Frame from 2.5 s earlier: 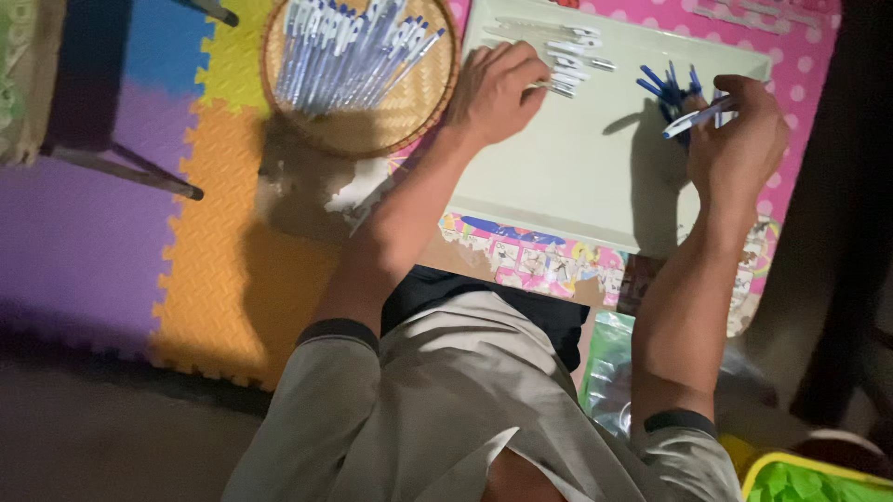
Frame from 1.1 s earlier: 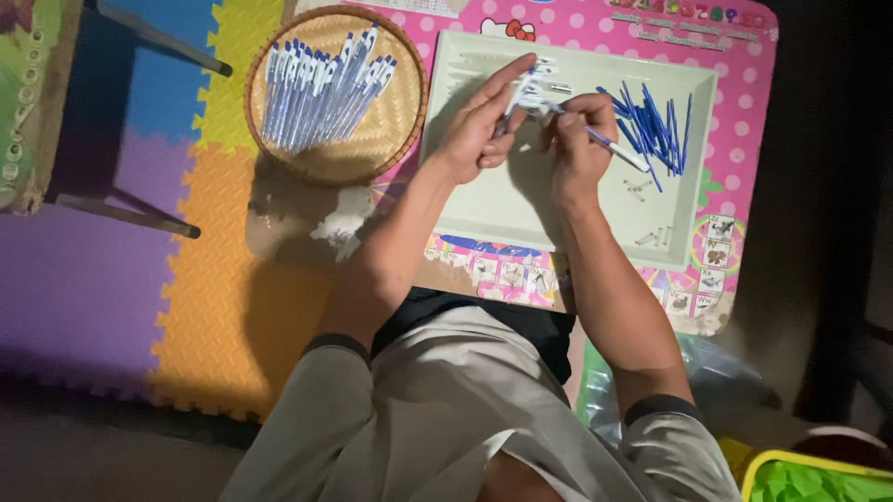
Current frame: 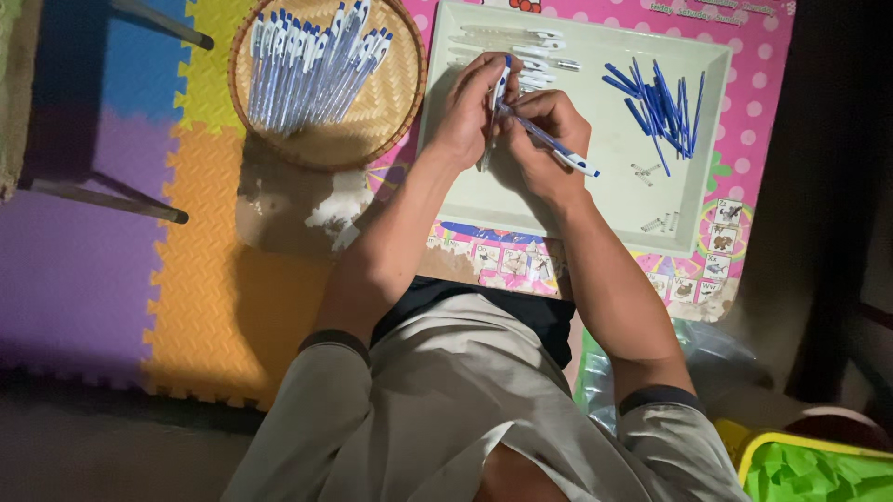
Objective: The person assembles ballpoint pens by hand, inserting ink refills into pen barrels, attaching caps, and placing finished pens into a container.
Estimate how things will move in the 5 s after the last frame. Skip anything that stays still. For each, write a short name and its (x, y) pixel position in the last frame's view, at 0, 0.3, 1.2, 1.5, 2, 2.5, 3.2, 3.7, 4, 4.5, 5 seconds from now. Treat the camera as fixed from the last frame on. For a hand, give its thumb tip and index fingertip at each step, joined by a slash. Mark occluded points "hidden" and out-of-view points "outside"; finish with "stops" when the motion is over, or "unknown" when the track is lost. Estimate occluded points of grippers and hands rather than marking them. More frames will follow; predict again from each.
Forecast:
blue and white ballpoint pen: (550, 142) (549, 144) (530, 154) (563, 154) (579, 128) (615, 125) (647, 107) (584, 142) (655, 123) (663, 119) (743, 150)
clear-barreled ballpoint pen: (495, 109) (495, 108) (499, 105) (492, 111) (503, 135) (499, 131) (490, 136) (493, 145) (493, 147) (506, 122) hidden
blue pen plunger: hidden hidden hidden hidden hidden (557, 95) (611, 80) hidden hidden hidden hidden
thin blue ink refill: hidden hidden hidden hidden hidden hidden (530, 102) (535, 115) (570, 105) (585, 104) hidden
left hand: (501, 60)/(518, 69) (503, 61)/(518, 70) (506, 64)/(516, 60) (501, 62)/(504, 60) (535, 94)/(528, 101) (522, 109)/(536, 100) (522, 105)/(536, 105) (528, 119)/(534, 123) (524, 127)/(544, 126) (552, 120)/(550, 123) (605, 196)/(592, 192)
right hand: (511, 122)/(518, 120) (512, 121)/(521, 120) (505, 117)/(513, 126) (529, 115)/(535, 113) (541, 90)/(538, 103) (596, 70)/(578, 79) (605, 82)/(614, 95) (540, 120)/(539, 114) (623, 76)/(614, 89) (628, 73)/(624, 87) (704, 115)/(704, 131)

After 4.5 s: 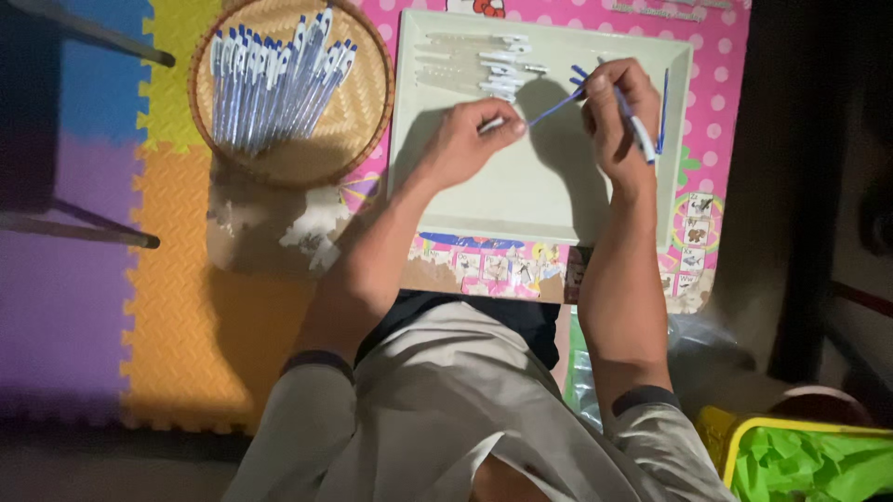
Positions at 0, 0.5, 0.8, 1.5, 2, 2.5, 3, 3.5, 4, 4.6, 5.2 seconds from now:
blue and white ballpoint pen: (631, 120) (711, 145) (711, 130) (625, 108) (530, 120) (552, 109) (559, 110) (570, 113) (562, 144) (522, 166) (517, 168)
clear-barreled ballpoint pen: hidden hidden hidden hidden hidden hidden hidden (243, 31) (473, 96) (462, 120) (466, 123)
left hand: (522, 126)/(522, 129) (582, 197)/(568, 193) (585, 188)/(574, 175) (509, 99)/(509, 53) (517, 104)/(504, 60) (313, 52)/(296, 38) (226, 53)/(214, 49) (245, 26)/(241, 22) (469, 49)/(500, 30) (468, 73)/(481, 80) (472, 75)/(483, 82)
right hand: (594, 76)/(591, 90) (671, 112)/(673, 127) (667, 108)/(675, 115) (616, 68)/(618, 54) (524, 108)/(520, 66) (540, 101)/(546, 56) (546, 101)/(553, 59) (548, 92)/(553, 58) (521, 118)/(530, 109) (484, 143)/(491, 137) (480, 146)/(487, 141)

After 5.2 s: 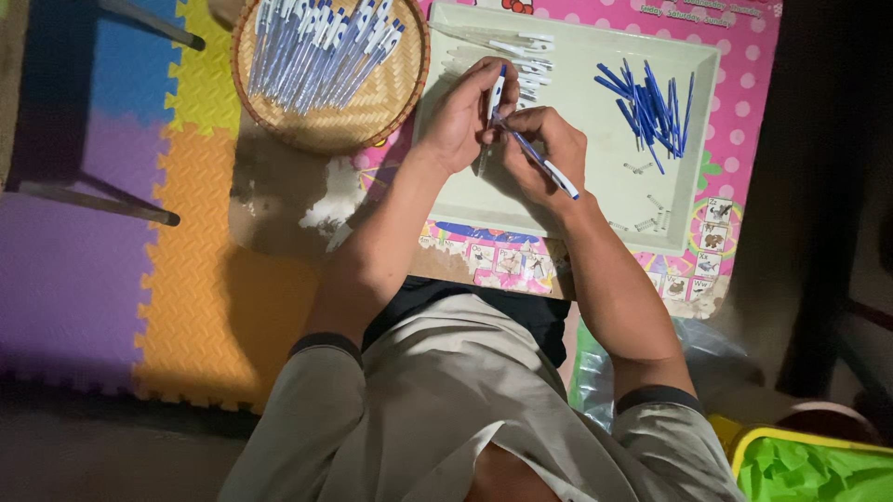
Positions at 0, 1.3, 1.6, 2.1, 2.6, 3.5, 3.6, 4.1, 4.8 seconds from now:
blue and white ballpoint pen: (540, 160) (584, 144) (580, 136) (608, 126) (670, 118) (703, 105) (669, 100) (647, 116) (632, 120)
clear-barreled ballpoint pen: (491, 114) (494, 133) (500, 142) (489, 142) (482, 143) (479, 146) (481, 148) (476, 150) (467, 151)
blue pen plunger: hidden hidden hidden (549, 103) (618, 84) hidden hidden hidden hidden
thin blue ink refill: hidden hidden hidden hidden (532, 106) (533, 100) (535, 103) (569, 106) (564, 114)
left hand: (501, 67)/(511, 75) (523, 99)/(518, 98) (532, 109)/(522, 110) (520, 113)/(534, 109) (522, 112)/(526, 112) (513, 114)/(539, 102) (510, 120)/(542, 103) (503, 127)/(532, 128) (500, 140)/(515, 140)
right hand: (505, 137)/(512, 132) (562, 99)/(548, 100) (538, 98)/(534, 111) (579, 84)/(564, 89) (666, 63)/(647, 80) (681, 70)/(673, 90) (659, 65)/(675, 69) (626, 67)/(617, 91) (611, 71)/(609, 100)

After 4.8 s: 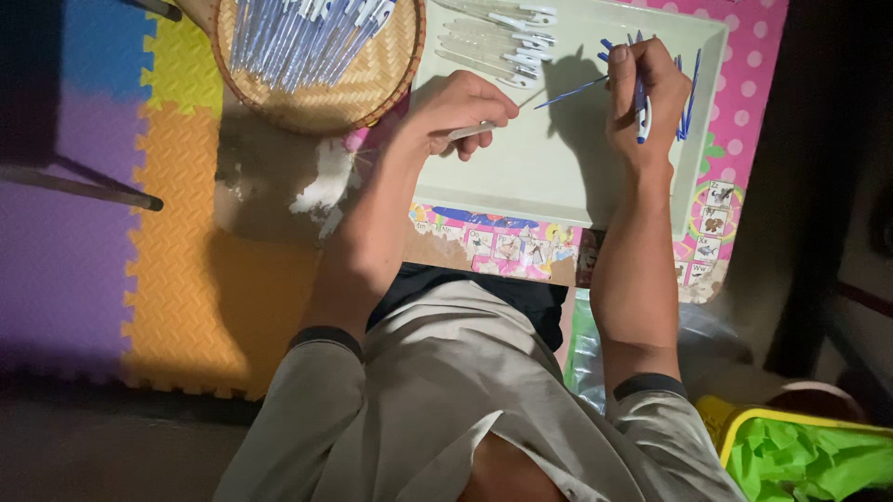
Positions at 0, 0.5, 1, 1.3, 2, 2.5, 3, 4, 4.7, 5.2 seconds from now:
blue and white ballpoint pen: (640, 100) (649, 96) (731, 93) (739, 93) (726, 91) (613, 90) (631, 116) (570, 135) (561, 139) (556, 137)
clear-barreled ballpoint pen: (466, 132) (481, 56) (499, 70) (488, 71) (488, 71) (488, 71) hidden hidden hidden hidden
clear-barreled ballpoint pen: hidden hidden hidden hidden hidden hidden outside (511, 81) stops
thin blue ink refill: (569, 93) (576, 72) (682, 55) (691, 47) hidden hidden hidden hidden hidden hidden
left hand: (502, 121)/(516, 121) (506, 52)/(485, 48) (510, 68)/(529, 58) (502, 173)/(506, 151) (622, 191)/(609, 181) outside outside (516, 49)/(536, 25) (518, 58)/(536, 33) (516, 60)/(535, 31)
right hand: (621, 47)/(616, 79) (631, 43)/(625, 68) (734, 31)/(716, 67) (752, 31)/(739, 60) (742, 25)/(721, 61) (589, 32)/(599, 25) (593, 57)/(568, 26) (533, 102)/(545, 101) (528, 100)/(537, 96) (525, 97)/(534, 95)

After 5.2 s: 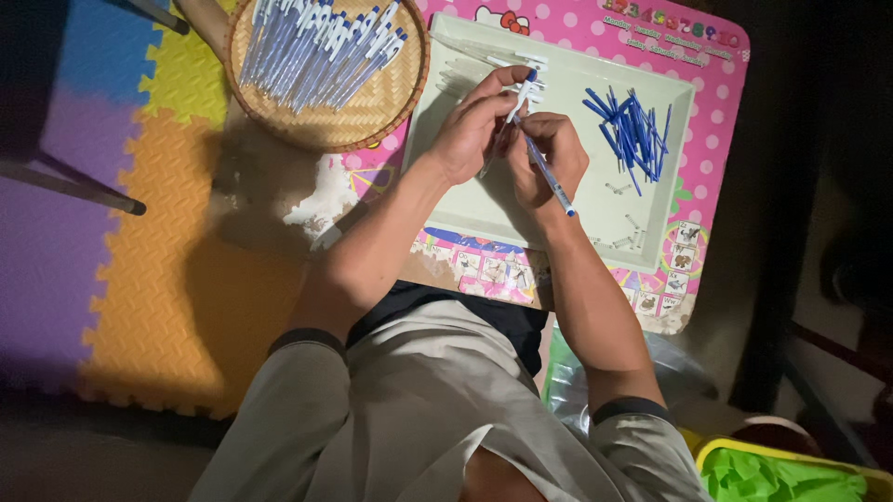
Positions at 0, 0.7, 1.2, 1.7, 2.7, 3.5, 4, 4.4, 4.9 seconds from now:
blue and white ballpoint pen: (546, 169) (582, 151) (596, 154) (641, 156) (688, 148) (675, 158) (691, 219) (551, 167) (571, 168)
clear-barreled ballpoint pen: (509, 120) (507, 143) (501, 144) (476, 146) (482, 147) (467, 164) (469, 167) (461, 150) (451, 121)
blue pen plunger: hidden hidden (551, 118) (597, 114) hidden hidden hidden hidden hidden
thin blue ink refill: hidden hidden hidden (536, 131) (548, 136) (577, 143) (606, 211) (620, 206) (620, 206)
left hand: (512, 98)/(530, 75) (524, 123)/(531, 123) (517, 125)/(537, 117) (510, 134)/(523, 127) (517, 144)/(542, 138) (509, 128)/(516, 141) (501, 147)/(509, 156) (497, 140)/(493, 147) (482, 65)/(475, 68)
right hand: (519, 131)/(528, 130) (556, 109)/(545, 124) (575, 109)/(556, 110) (641, 102)/(618, 105) (654, 104)/(645, 111) (625, 120)/(624, 135) (663, 190)/(663, 191) (527, 163)/(514, 130) (560, 160)/(551, 133)

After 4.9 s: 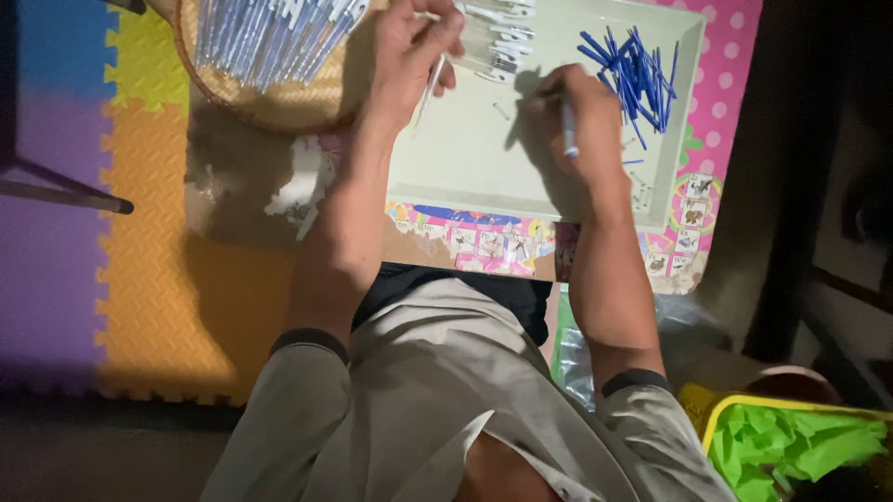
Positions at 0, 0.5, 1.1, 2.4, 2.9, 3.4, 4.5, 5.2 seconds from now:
blue and white ballpoint pen: (568, 125) (555, 154) (648, 153) (665, 82) (623, 199) (653, 130) (516, 141) (511, 148)
clear-barreled ballpoint pen: (431, 84) (474, 65) (471, 60) (464, 56) (464, 56) (464, 56) hidden hidden
left hand: (458, 15)/(451, 19) (491, 57)/(507, 48) (479, 55)/(478, 32) outside unknown
right hand: (556, 118)/(543, 87) (544, 159)/(545, 131) (642, 132)/(641, 115) (655, 71)/(642, 57) (612, 191)/(604, 164) (599, 73)/(566, 75) (482, 106)/(492, 104) (482, 106)/(495, 110)

